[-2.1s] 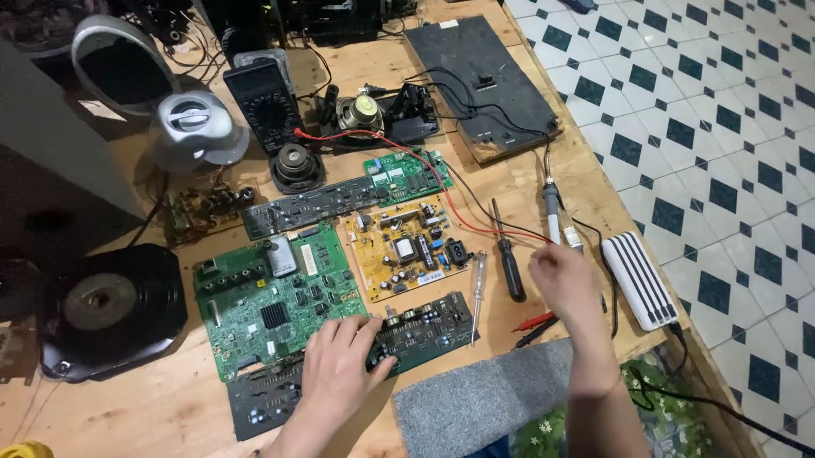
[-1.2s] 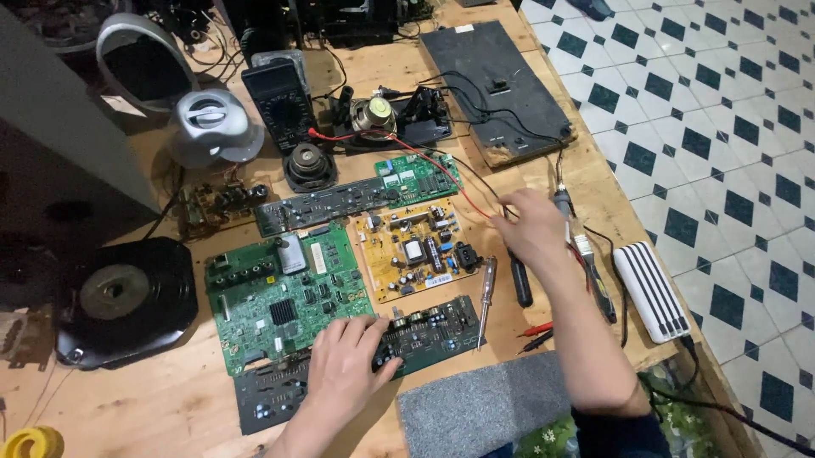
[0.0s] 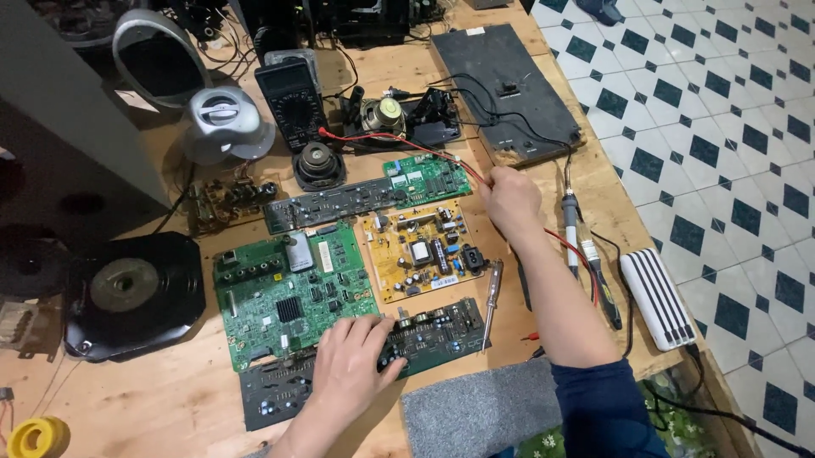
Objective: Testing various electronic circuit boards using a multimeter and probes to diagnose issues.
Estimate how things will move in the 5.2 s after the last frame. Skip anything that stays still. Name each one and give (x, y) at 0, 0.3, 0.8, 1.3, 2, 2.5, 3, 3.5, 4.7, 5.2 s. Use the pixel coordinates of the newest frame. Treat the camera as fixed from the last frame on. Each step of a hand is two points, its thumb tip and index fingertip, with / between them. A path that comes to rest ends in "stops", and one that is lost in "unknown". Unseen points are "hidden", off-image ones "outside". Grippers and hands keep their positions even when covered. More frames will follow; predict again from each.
red multimeter probe: (532, 337) (532, 339) (534, 337) (550, 330) (550, 330) (550, 330) (547, 336) (544, 339) (564, 333) (564, 333)
black multimeter probe: (539, 352) (536, 353) (540, 351) (552, 340) (552, 340) (552, 340) (550, 347) (548, 349) (553, 338) (553, 338)
clear tester screwdriver: (492, 302) (492, 302) (492, 302) (492, 302) (492, 302) (492, 302) (492, 302) (492, 302) (500, 276) (483, 289)
right hand: (484, 185)/(489, 190) (484, 168)/(489, 173) (483, 185)/(477, 186) (578, 300)/(577, 296) (571, 357)/(567, 351) (575, 326)/(576, 349) (566, 317)/(573, 351) (562, 312)/(570, 341) (499, 289)/(505, 249) (594, 283)/(595, 289)

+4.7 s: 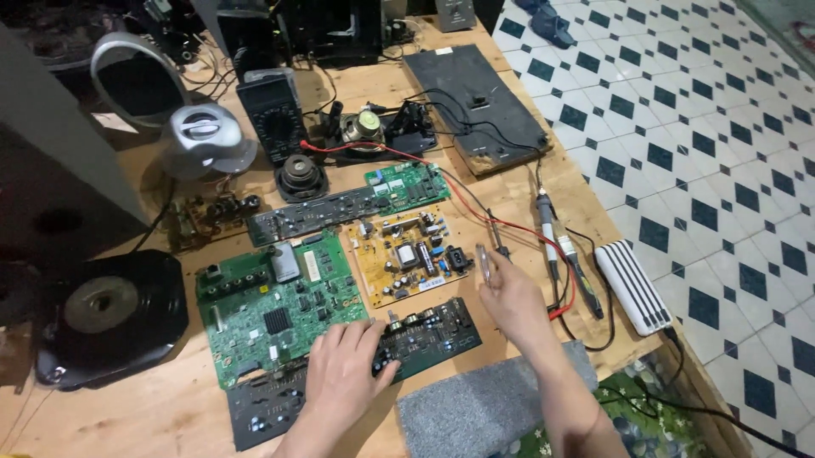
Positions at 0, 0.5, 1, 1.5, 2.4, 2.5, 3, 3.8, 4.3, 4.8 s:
red multimeter probe: (558, 312) (558, 312) (535, 326) (539, 218) (526, 139) (434, 201) (305, 222) (361, 212) (355, 255) (293, 337)
black multimeter probe: (553, 307) (553, 307) (528, 324) (479, 292) (521, 156) (424, 232) (287, 247) (161, 217) (257, 302) (232, 312)
clear tester screwdriver: (485, 270) (471, 281) stops
left hand: (395, 364)/(381, 324) (395, 364)/(380, 324) (393, 364)/(379, 322) (402, 366)/(385, 316) (385, 225)/(377, 189) (429, 243)/(412, 178) (338, 218)/(339, 217) (174, 217)/(168, 199) (267, 247)/(276, 255) (224, 256)/(236, 258)
right hand: (485, 286)/(487, 249) (574, 274)/(575, 280) (555, 295)/(582, 266) (539, 221)/(561, 159) (566, 106)/(589, 73) (477, 141)/(490, 99) (319, 227)/(326, 175) (356, 219)/(355, 215) (374, 264)/(370, 256) (318, 331)/(326, 339)

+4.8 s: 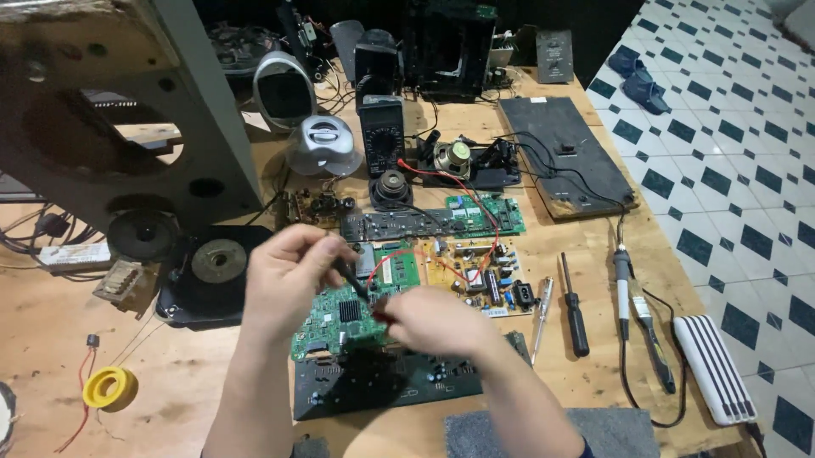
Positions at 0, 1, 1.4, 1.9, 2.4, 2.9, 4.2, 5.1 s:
red multimeter probe: (382, 317) (406, 219) (402, 223) (403, 221) (401, 224) (399, 230) (392, 232) (398, 238)
black multimeter probe: (350, 277) (352, 218) (360, 221) (349, 232) (350, 229) (350, 232) (346, 231) (382, 243)
left hand: (337, 238)/(346, 241) (346, 220)/(344, 196) (356, 223)/(350, 211) (354, 223)/(349, 213) (346, 221)/(344, 218) (354, 223)/(351, 222) (346, 222)/(345, 222) (387, 234)/(390, 226)
right hand: (390, 326)/(393, 335) (403, 220)/(408, 215) (398, 225)/(398, 217) (399, 227)/(396, 219) (398, 225)/(392, 219) (391, 232)/(389, 227) (387, 236)/(384, 230) (378, 253)/(378, 246)

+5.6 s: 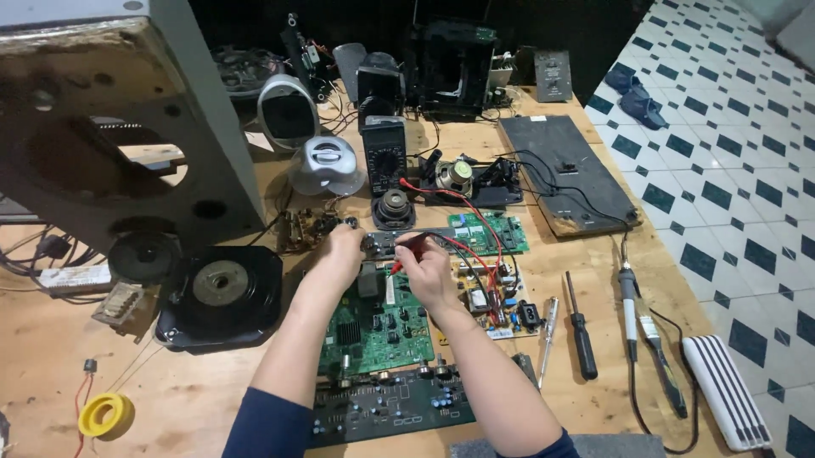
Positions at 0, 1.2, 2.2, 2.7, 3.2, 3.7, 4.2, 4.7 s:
black multimeter probe: (353, 226) (362, 244) stops

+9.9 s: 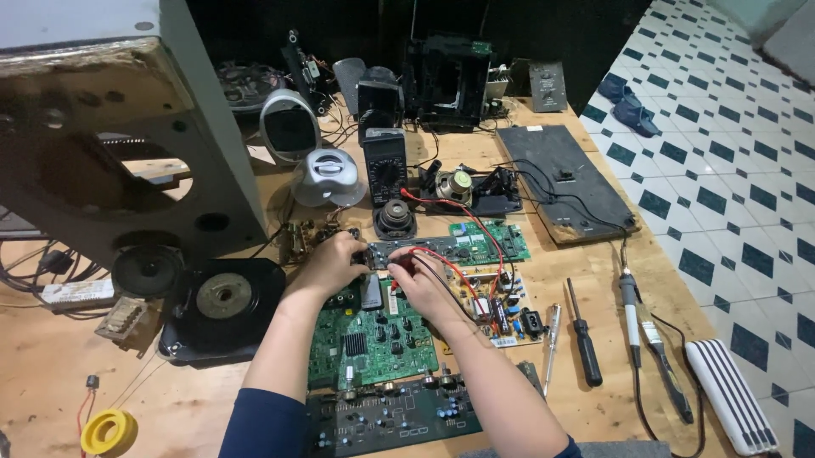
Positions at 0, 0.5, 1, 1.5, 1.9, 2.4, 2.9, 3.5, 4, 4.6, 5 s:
red multimeter probe: (393, 281) (394, 281) (394, 281) (393, 281) (399, 274) (439, 249) (442, 243) (406, 255) stops
black multimeter probe: (359, 257) (359, 256) (360, 256) (359, 257) (358, 257) (425, 265) (395, 246) (375, 261) stops
left hand: (367, 272)/(365, 250) (366, 268)/(365, 251) (366, 271)/(364, 250) (366, 273)/(363, 252) (361, 271)/(364, 250) (428, 275)/(441, 231) (385, 248)/(383, 240) (376, 252)/(372, 245) (376, 255)/(372, 250) (383, 255)/(377, 250) (388, 255)/(380, 250)
right hand: (389, 263)/(388, 255) (390, 264)/(388, 256) (390, 264)/(388, 255) (391, 264)/(389, 255) (397, 263)/(396, 258) (434, 261)/(431, 270) (429, 247)/(423, 236) (411, 257)/(403, 250) (406, 257)/(398, 252) (413, 255)/(405, 251) (414, 254)/(408, 251)

